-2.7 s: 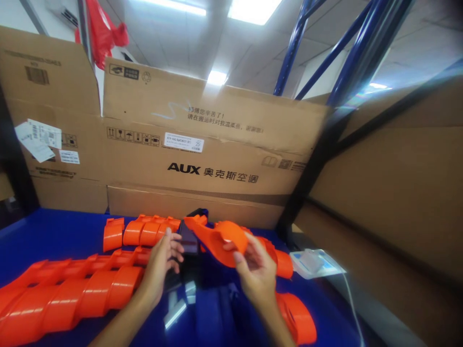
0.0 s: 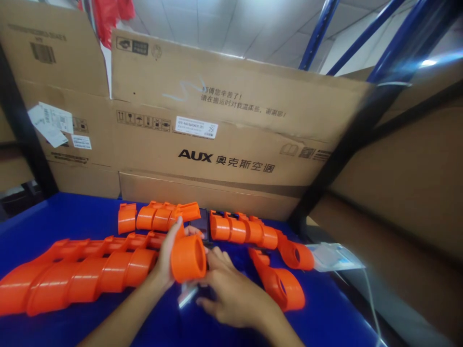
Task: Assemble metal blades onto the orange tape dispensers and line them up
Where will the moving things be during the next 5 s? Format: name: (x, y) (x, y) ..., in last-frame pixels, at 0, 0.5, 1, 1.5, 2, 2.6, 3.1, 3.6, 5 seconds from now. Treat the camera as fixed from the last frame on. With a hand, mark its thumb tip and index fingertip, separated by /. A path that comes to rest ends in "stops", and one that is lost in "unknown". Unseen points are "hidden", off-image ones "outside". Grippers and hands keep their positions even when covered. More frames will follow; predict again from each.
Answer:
orange tape dispenser: (187, 251) (183, 261) (200, 270) (205, 274) (195, 273) (195, 271) (202, 275) (210, 279) hidden
metal blade: hidden (208, 249) (227, 220) (225, 225) (226, 225) (225, 226) (225, 224) (224, 225) hidden
left hand: (184, 216)/(195, 232) (181, 218)/(193, 243) (198, 226)/(199, 232) (200, 228)/(202, 236) (194, 226)/(202, 247) (191, 223)/(203, 246) unknown
right hand: (203, 291)/(196, 283) (217, 251)/(214, 254) (228, 220)/(225, 220) (227, 224)/(225, 225) (228, 223)/(225, 224) (227, 225)/(224, 228) (228, 225)/(224, 226) (225, 226)/(221, 227) (211, 251)/(209, 251)

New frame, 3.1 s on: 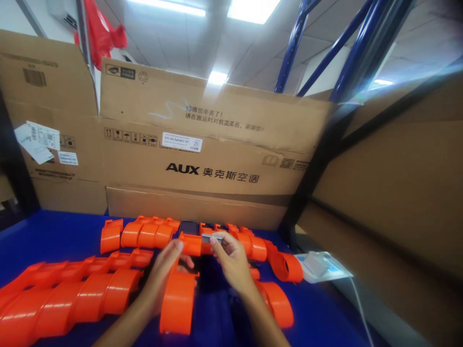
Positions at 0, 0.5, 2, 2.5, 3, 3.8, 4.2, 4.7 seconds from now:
orange tape dispenser: (178, 292) (187, 297) hidden hidden (175, 283) (189, 299) (185, 299) (180, 296)
metal blade: (210, 237) (209, 238) hidden hidden (185, 229) hidden hidden hidden
black blade cover: hidden hidden hidden hidden (205, 246) (198, 242) (191, 242) (187, 239)
right hand: (212, 237)/(209, 239) (209, 239)/(207, 240) (197, 267)/(195, 267) (199, 276)/(199, 273) (209, 250)/(210, 250) (207, 247)/(205, 241) (207, 246)/(202, 232) (216, 267)/(219, 263)

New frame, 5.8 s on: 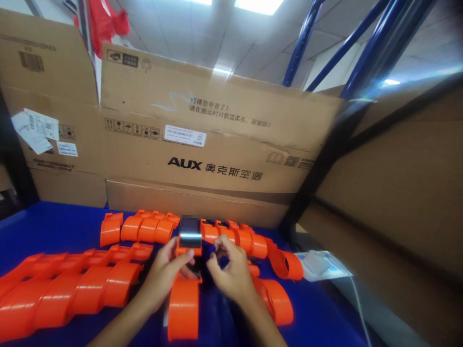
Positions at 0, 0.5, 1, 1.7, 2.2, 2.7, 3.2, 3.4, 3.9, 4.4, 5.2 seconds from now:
orange tape dispenser: (184, 299) (187, 299) (186, 298) (184, 298) (183, 301) (183, 303) (184, 308) (182, 309) (174, 303) (175, 310) (192, 307)
small blue plastic cap: (210, 250) (207, 249) (206, 250) (208, 249) (205, 243) (204, 248) (196, 254) (193, 255) (178, 241) (181, 248) (185, 250)
left hand: (193, 249)/(192, 244) (195, 248)/(194, 242) (194, 248)/(193, 241) (194, 246)/(192, 238) (197, 247)/(193, 237) (196, 250)/(191, 233) (202, 260)/(202, 241) (201, 261)/(203, 244) (179, 234)/(190, 234) (182, 240)/(195, 236) (182, 244)/(193, 234)
right hand: (213, 252)/(214, 254) (210, 251)/(211, 260) (206, 252)/(209, 260) (210, 249)/(212, 255) (208, 243)/(209, 241) (210, 245)/(208, 229) (203, 250)/(202, 235) (199, 253)/(202, 242) (211, 288)/(210, 279) (209, 271)/(211, 278) (210, 246)/(206, 247)

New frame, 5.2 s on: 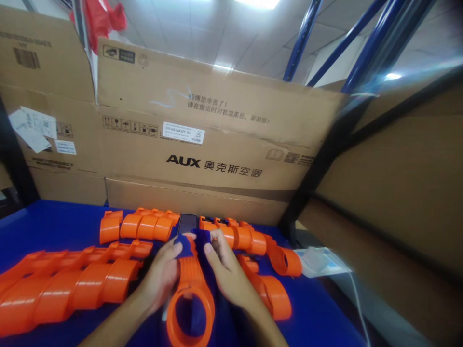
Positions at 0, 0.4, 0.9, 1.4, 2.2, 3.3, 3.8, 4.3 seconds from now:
orange tape dispenser: (190, 303) (208, 274) (203, 266) (201, 266) (191, 250) (198, 256) (250, 248) (350, 321)
black blade cover: hidden hidden hidden hidden hidden (164, 225) (206, 214) hidden
blue plastic side plate: (203, 242) (207, 242) (208, 248) (207, 251) (201, 256) (186, 230) hidden hidden
left hand: (181, 241)/(191, 231) (185, 252)/(186, 228) (183, 248)/(181, 224) (180, 253)/(181, 227) (188, 245)/(182, 231) (173, 230)/(180, 233) (174, 232)/(194, 237) (186, 241)/(196, 243)
right hand: (208, 243)/(204, 244) (211, 249)/(207, 233) (206, 252)/(204, 232) (202, 262)/(203, 234) (196, 265)/(198, 232) (206, 265)/(207, 222) (255, 253)/(256, 240) (343, 305)/(349, 311)

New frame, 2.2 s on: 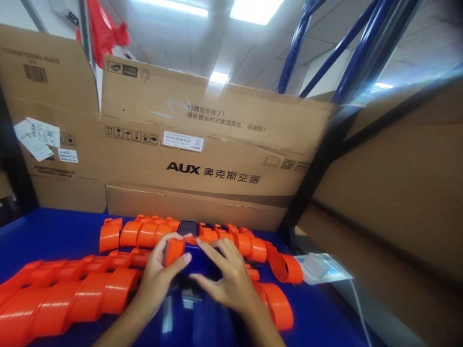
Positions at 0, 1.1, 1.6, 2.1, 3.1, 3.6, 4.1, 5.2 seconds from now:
orange tape dispenser: (192, 256) (201, 263) (249, 254) (346, 326) (308, 324) stops
orange tape dispenser: (243, 243) (243, 243) (243, 243) (243, 243) (243, 232) (242, 227) (184, 272) (159, 271)
black blade cover: hidden (165, 232) (206, 220) hidden hidden hidden hidden hidden
blue plastic side plate: (202, 263) (186, 237) hidden hidden hidden hidden hidden hidden
left hand: (189, 252)/(183, 238) (173, 237)/(180, 239) (175, 239)/(194, 244) (186, 248)/(196, 250) (188, 249)/(197, 253) (192, 251)/(199, 255) (178, 239)/(185, 240) (159, 232)/(173, 252)
right hand: (196, 273)/(198, 238) (207, 272)/(207, 228) (255, 259)/(256, 246) (343, 312)/(350, 319) unknown

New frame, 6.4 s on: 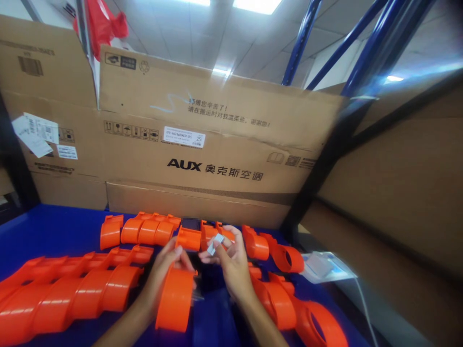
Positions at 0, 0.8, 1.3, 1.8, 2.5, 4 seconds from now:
orange tape dispenser: (176, 290) (176, 296) (182, 301) (182, 287) (182, 291) hidden
metal blade: (215, 244) (216, 243) (218, 244) (206, 232) (208, 235) hidden
left hand: (183, 245)/(186, 258) (187, 243)/(189, 264) (192, 245)/(195, 265) (183, 239)/(189, 261) (186, 241)/(190, 261) unknown
right hand: (214, 239)/(222, 227) (213, 243)/(213, 249) (215, 244)/(216, 254) (222, 237)/(221, 236) (219, 239)/(218, 239) (195, 285)/(195, 280)

